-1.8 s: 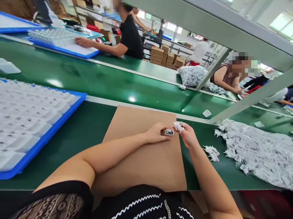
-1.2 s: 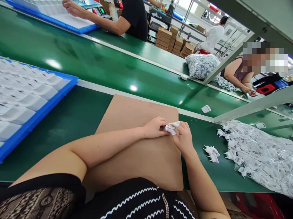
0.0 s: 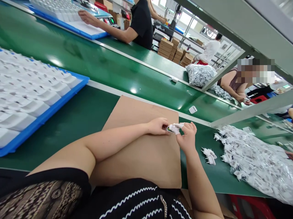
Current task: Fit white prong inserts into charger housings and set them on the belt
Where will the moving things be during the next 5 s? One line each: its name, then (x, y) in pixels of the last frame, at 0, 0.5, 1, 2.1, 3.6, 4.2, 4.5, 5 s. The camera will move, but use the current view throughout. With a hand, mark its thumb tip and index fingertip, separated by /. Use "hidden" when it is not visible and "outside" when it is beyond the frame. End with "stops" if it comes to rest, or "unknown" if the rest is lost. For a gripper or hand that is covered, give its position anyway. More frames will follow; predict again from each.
white charger housing: (169, 129) (169, 127) (179, 130) (78, 65) stops
white prong insert: (174, 128) (174, 127) (183, 126) (74, 59) stops
white charger housing: (193, 109) (193, 109) (193, 109) (176, 104) (152, 126) (153, 123) (154, 126) (153, 129)
white prong insert: hidden hidden hidden (199, 142) (163, 127) stops
left hand: (171, 135)/(167, 132) (171, 135)/(168, 132) (169, 125)/(169, 119) (174, 107)/(174, 101) (161, 134)/(159, 132) stops
right hand: (177, 130)/(173, 127) (177, 132)/(171, 128) (199, 147)/(208, 142) (198, 141)/(195, 139) (166, 129)/(160, 127) (165, 130)/(160, 132) (164, 130)/(158, 129) (165, 131)/(160, 130)

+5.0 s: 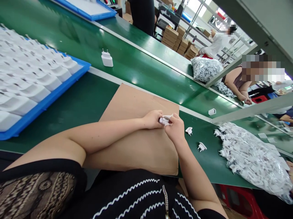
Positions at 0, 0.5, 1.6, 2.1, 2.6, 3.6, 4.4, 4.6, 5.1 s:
white charger housing: (161, 120) (161, 120) (168, 116) (172, 126) (173, 110) (165, 86) (117, 59) stops
white prong insert: (165, 121) (166, 121) (175, 118) (174, 135) (174, 106) (167, 83) (114, 53) stops
white charger housing: (212, 112) (212, 112) (212, 112) (212, 112) (212, 112) (212, 112) (189, 120) (180, 125) (170, 120)
white prong insert: (189, 131) (189, 131) (189, 131) (189, 131) (189, 131) (183, 125) (188, 120) (184, 122) (172, 123)
left hand: (164, 126)/(160, 125) (164, 126)/(160, 125) (167, 124)/(175, 116) (165, 136)/(178, 121) (163, 112)/(163, 111) (157, 85)/(146, 73) (173, 120)/(172, 118) (170, 130)/(171, 123) (171, 128)/(170, 125)
right hand: (168, 125)/(164, 123) (168, 124)/(164, 123) (173, 122)/(175, 118) (172, 134)/(197, 126) (194, 122)/(195, 122) (186, 128)/(182, 124) (187, 120)/(185, 118) (182, 120)/(181, 119) (174, 124)/(170, 120)

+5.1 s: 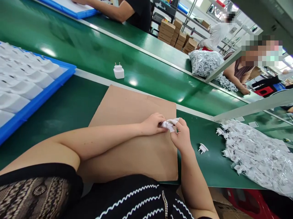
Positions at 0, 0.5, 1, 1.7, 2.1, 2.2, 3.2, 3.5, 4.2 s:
white charger housing: (163, 124) (162, 123) (165, 125) (169, 129) (170, 129) (171, 130) (169, 135) (185, 127) hidden
white prong insert: (168, 125) (168, 125) (170, 126) (169, 132) (171, 132) (173, 133) (175, 137) (182, 122) hidden
left hand: (168, 130)/(167, 127) (168, 130)/(166, 127) (167, 130)/(166, 128) (165, 124)/(171, 119) (166, 125)/(170, 120) (166, 128)/(173, 121) (166, 128)/(172, 130) (168, 129)/(171, 119) unknown
right hand: (171, 126)/(166, 122) (171, 126)/(167, 122) (172, 129)/(169, 128) (165, 128)/(173, 119) (166, 129)/(173, 120) (167, 129)/(174, 122) (165, 138)/(176, 129) (167, 122)/(171, 120) (163, 121)/(165, 116)

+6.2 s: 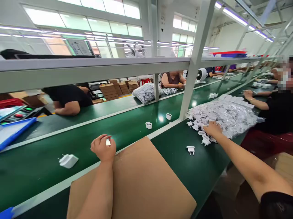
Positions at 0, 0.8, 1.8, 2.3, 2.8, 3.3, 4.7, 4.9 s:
white charger housing: (149, 125) (149, 125) (129, 137) (129, 140) (143, 165) (142, 168) (127, 180) (127, 182)
white prong insert: hidden hidden (156, 167) (159, 170) (153, 180) (114, 195) (109, 194) (111, 198)
white prong insert: (108, 142) (107, 146) (137, 144) (137, 144) (137, 144) (137, 144) hidden hidden
left hand: (111, 140)/(110, 138) (110, 142)/(111, 140) (130, 141)/(130, 131) (133, 140)/(131, 137) (150, 166)/(144, 156) (152, 168)/(149, 162) (151, 168)/(148, 169) (150, 167)/(147, 170)

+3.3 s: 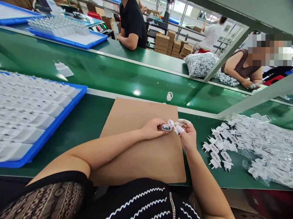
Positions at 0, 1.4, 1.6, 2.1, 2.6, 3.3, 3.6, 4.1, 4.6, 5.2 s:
white charger housing: (166, 127) (159, 126) (160, 126) (168, 99) (111, 80) stops
white prong insert: (178, 128) (162, 125) (163, 126) (173, 95) (109, 74) stops
white charger housing: (170, 96) (170, 96) (170, 96) (170, 96) (167, 104) (162, 120) (165, 125) (163, 128) stops
white prong insert: (171, 123) hidden hidden (174, 126) (175, 128) (183, 129) (184, 126) (166, 127) stops
left hand: (168, 133)/(168, 128) (168, 132)/(165, 131) (168, 132)/(163, 131) (161, 100)/(158, 97) (144, 87)/(131, 75) (165, 123)/(169, 116) (169, 134)/(170, 122) (169, 134)/(166, 132) stops
right hand: (176, 125)/(178, 120) (171, 127)/(165, 126) (170, 127)/(165, 124) (174, 127)/(172, 119) (171, 130)/(170, 124) (175, 126)/(179, 119) (178, 123)/(179, 119) (169, 128)/(167, 125) (170, 129)/(166, 129) (172, 129)/(168, 128)

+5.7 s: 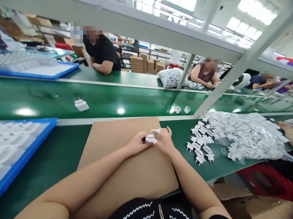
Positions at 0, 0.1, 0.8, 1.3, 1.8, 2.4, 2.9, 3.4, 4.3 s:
white charger housing: (149, 140) (152, 140) (124, 109) (116, 109) stops
white prong insert: (151, 137) (155, 137) (126, 107) (115, 105) stops
white charger housing: (178, 109) (178, 109) (178, 109) (178, 109) (162, 112) (149, 136) (144, 137) (145, 136) (145, 127)
white prong insert: hidden hidden (177, 127) (168, 128) (170, 126) (157, 134) (154, 135) (154, 135) (146, 122)
left hand: (153, 143)/(152, 140) (154, 143)/(152, 140) (125, 110)/(121, 109) (148, 111)/(148, 102) (158, 116)/(161, 112) (156, 140)/(153, 137) (155, 139)/(154, 136) (155, 140)/(154, 136) (148, 127)/(146, 124)
right hand: (153, 135)/(153, 131) (164, 128)/(166, 123) (177, 130)/(175, 122) (164, 127)/(165, 124) (170, 124)/(168, 123) (154, 134)/(154, 130) (153, 135)/(151, 133) (152, 135)/(151, 133) (170, 126)/(176, 119)

